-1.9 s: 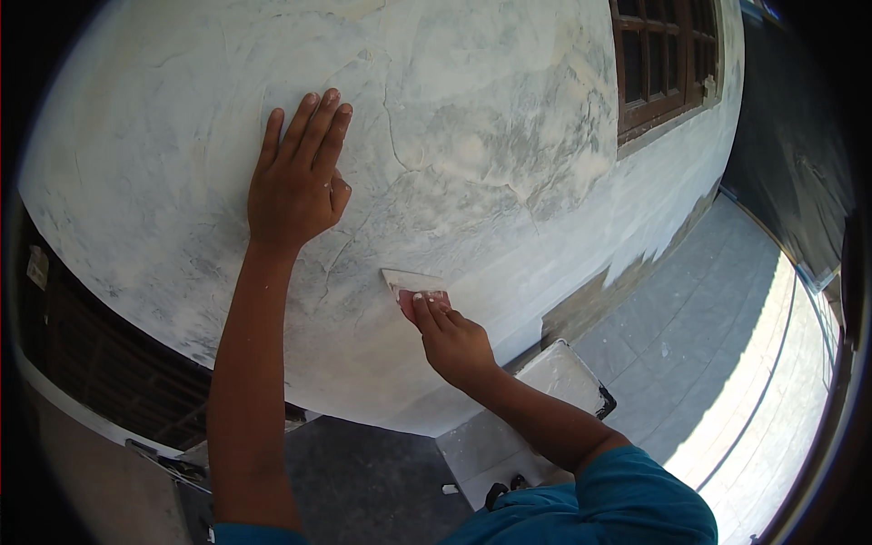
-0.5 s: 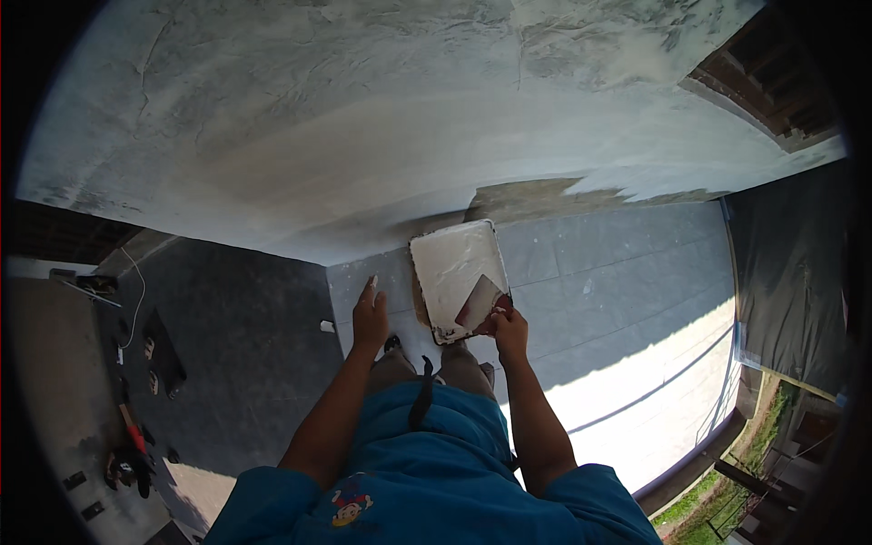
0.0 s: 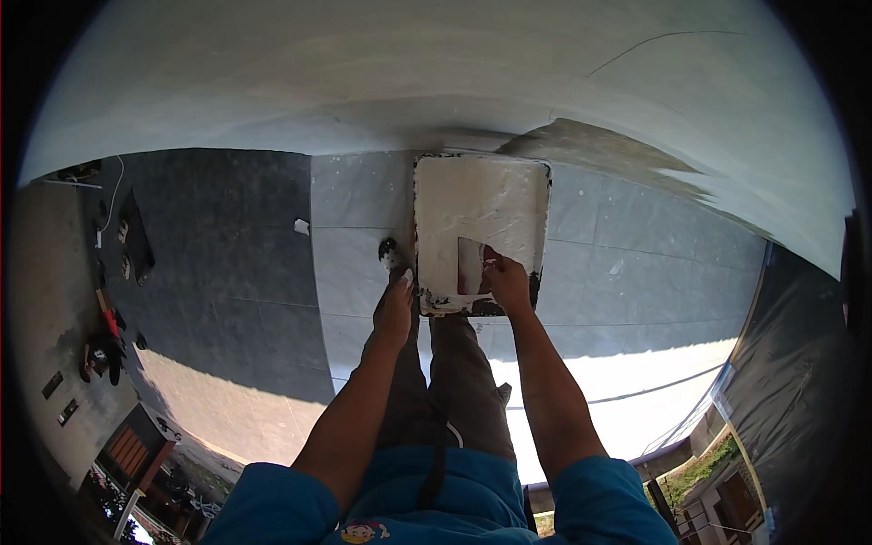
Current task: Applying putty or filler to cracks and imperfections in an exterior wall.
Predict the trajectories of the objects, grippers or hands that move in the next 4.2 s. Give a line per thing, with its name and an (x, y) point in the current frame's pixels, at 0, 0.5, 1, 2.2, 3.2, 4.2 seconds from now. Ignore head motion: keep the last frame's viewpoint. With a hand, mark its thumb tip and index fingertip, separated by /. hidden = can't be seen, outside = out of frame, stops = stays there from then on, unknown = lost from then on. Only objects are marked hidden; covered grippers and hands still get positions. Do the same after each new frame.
red putty scraper: (476, 266) (448, 280) (458, 280) (474, 266) (485, 263) hidden
right hand: (483, 267)/(485, 267) (458, 280)/(459, 277) (473, 285)/(471, 280) (486, 279)/(485, 272) (496, 282)/(493, 265) unknown

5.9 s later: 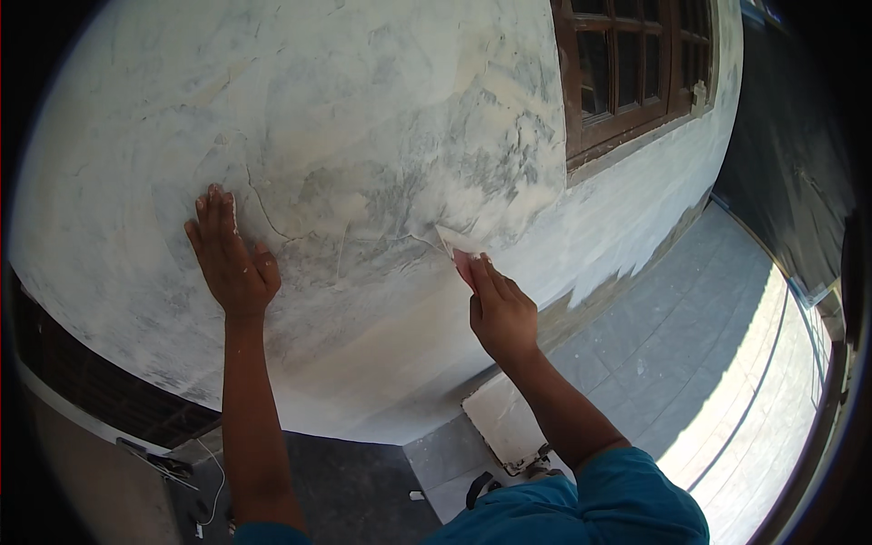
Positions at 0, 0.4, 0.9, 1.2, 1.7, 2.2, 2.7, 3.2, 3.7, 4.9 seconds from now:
red putty scraper: (461, 253) (445, 305) (498, 257) (527, 208) (465, 259) (437, 287) (423, 248) (490, 209) (383, 251) (532, 211)
right hand: (474, 299)/(472, 267) (457, 334)/(452, 306) (489, 288)/(496, 261) (533, 255)/(537, 222) (484, 292)/(483, 260) (451, 315)/(447, 285) (411, 285)/(416, 252) (501, 259)/(502, 222) (373, 292)/(368, 260) (520, 258)/(532, 224)

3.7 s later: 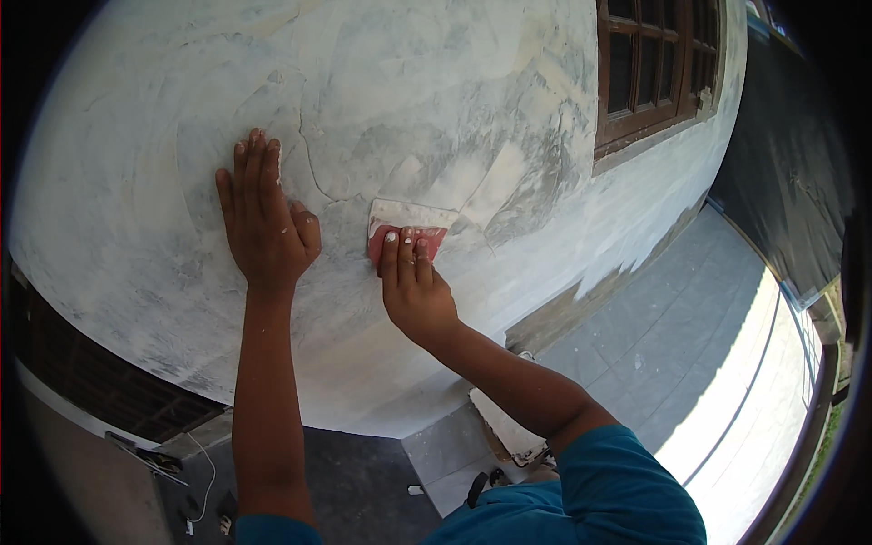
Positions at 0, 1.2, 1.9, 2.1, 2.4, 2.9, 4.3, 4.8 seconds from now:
red putty scraper: (409, 229) (553, 196) (547, 200) (490, 200) (412, 315) (412, 261) (430, 292) (509, 386)
left hand: (286, 202)/(273, 139) (279, 204)/(264, 144) (280, 204)/(265, 143) (280, 206)/(265, 143) (280, 208)/(262, 144) (282, 206)/(265, 140) (283, 208)/(266, 141) (356, 337)/(337, 295)
right hand: (396, 272)/(395, 238) (540, 241)/(554, 208) (530, 251)/(543, 216) (468, 243)/(481, 210) (430, 343)/(429, 307) (397, 298)/(400, 264) (421, 323)/(425, 296) (516, 399)/(514, 387)

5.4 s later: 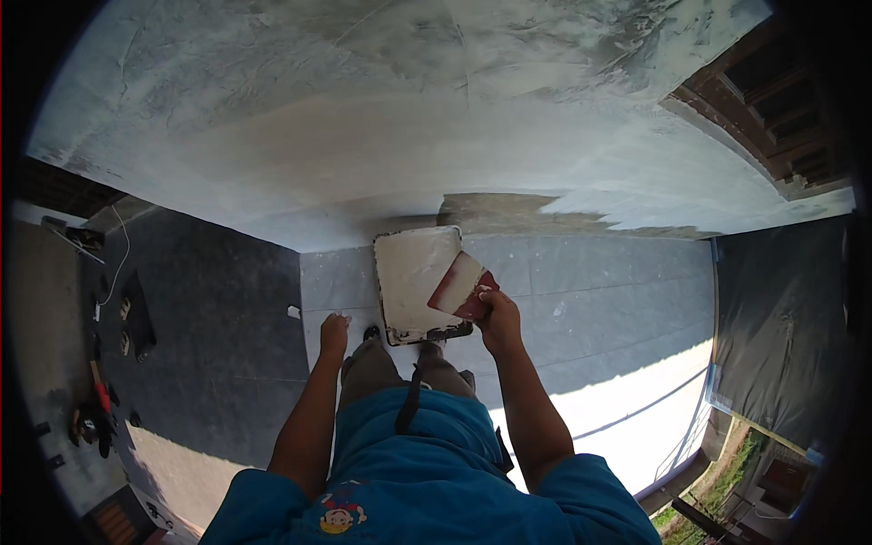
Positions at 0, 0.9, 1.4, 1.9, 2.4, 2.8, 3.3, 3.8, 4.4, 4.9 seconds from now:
red putty scraper: (463, 287) (436, 292) (440, 291) (439, 292) (438, 290) (439, 297) (414, 320) (413, 318) (422, 312) (437, 311)
left hand: (346, 318)/(345, 314) (389, 335)/(388, 328) (391, 338)/(393, 332) (393, 339)/(391, 332) (393, 337)/(391, 331) (388, 334)/(391, 331) (386, 332)/(394, 338) (385, 332)/(395, 335) (384, 334)/(392, 338) (385, 342)/(391, 343)
right hand: (484, 296)/(477, 287) (444, 292)/(444, 286) (446, 299)/(444, 290) (447, 300)/(448, 294) (447, 298)/(446, 290) (447, 297)/(450, 302) (420, 323)/(418, 323) (418, 322)/(415, 320) (433, 317)/(428, 313) (444, 315)/(438, 311)

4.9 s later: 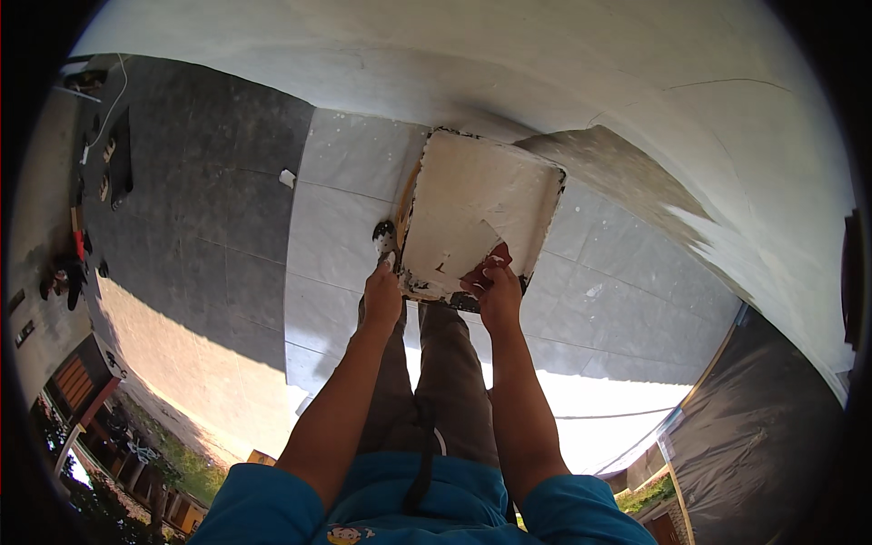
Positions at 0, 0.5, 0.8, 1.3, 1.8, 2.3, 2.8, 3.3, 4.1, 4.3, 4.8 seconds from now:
red putty scraper: (478, 259) (522, 267) (568, 298) hidden hidden hidden hidden hidden hidden hidden hidden
left hand: (389, 271)/(397, 275) (389, 260)/(401, 265) (419, 206)/(423, 207) unknown
right hand: (487, 270)/(480, 258) (535, 278)/(528, 263) (585, 290)/(580, 315) unknown

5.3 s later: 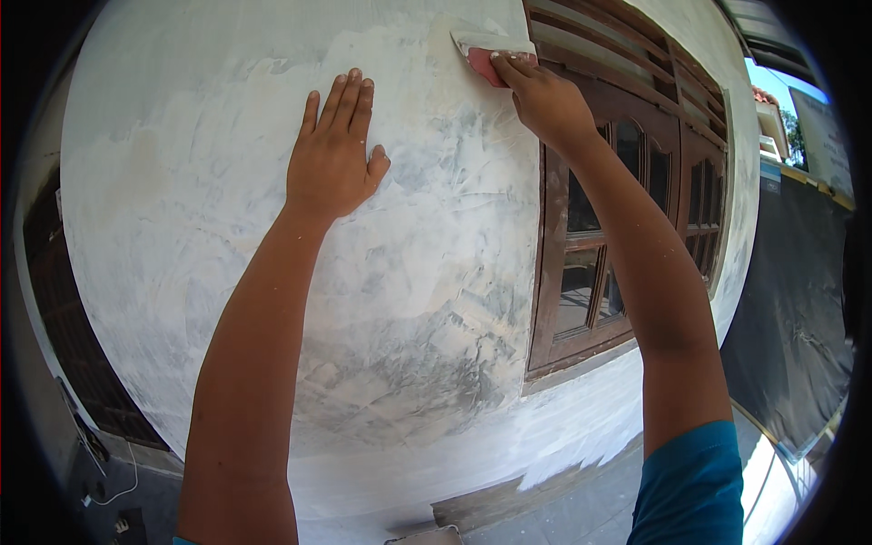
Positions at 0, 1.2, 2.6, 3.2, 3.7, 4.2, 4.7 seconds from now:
red putty scraper: (493, 54) (463, 37) (456, 173) (452, 158) (436, 33) (465, 180) (493, 222)
right hand: (518, 91)/(500, 63) (499, 75)/(485, 57) (472, 210)/(460, 176) (472, 198)/(458, 165) (478, 57)/(459, 36) (503, 201)/(488, 169) (514, 251)/(503, 219)

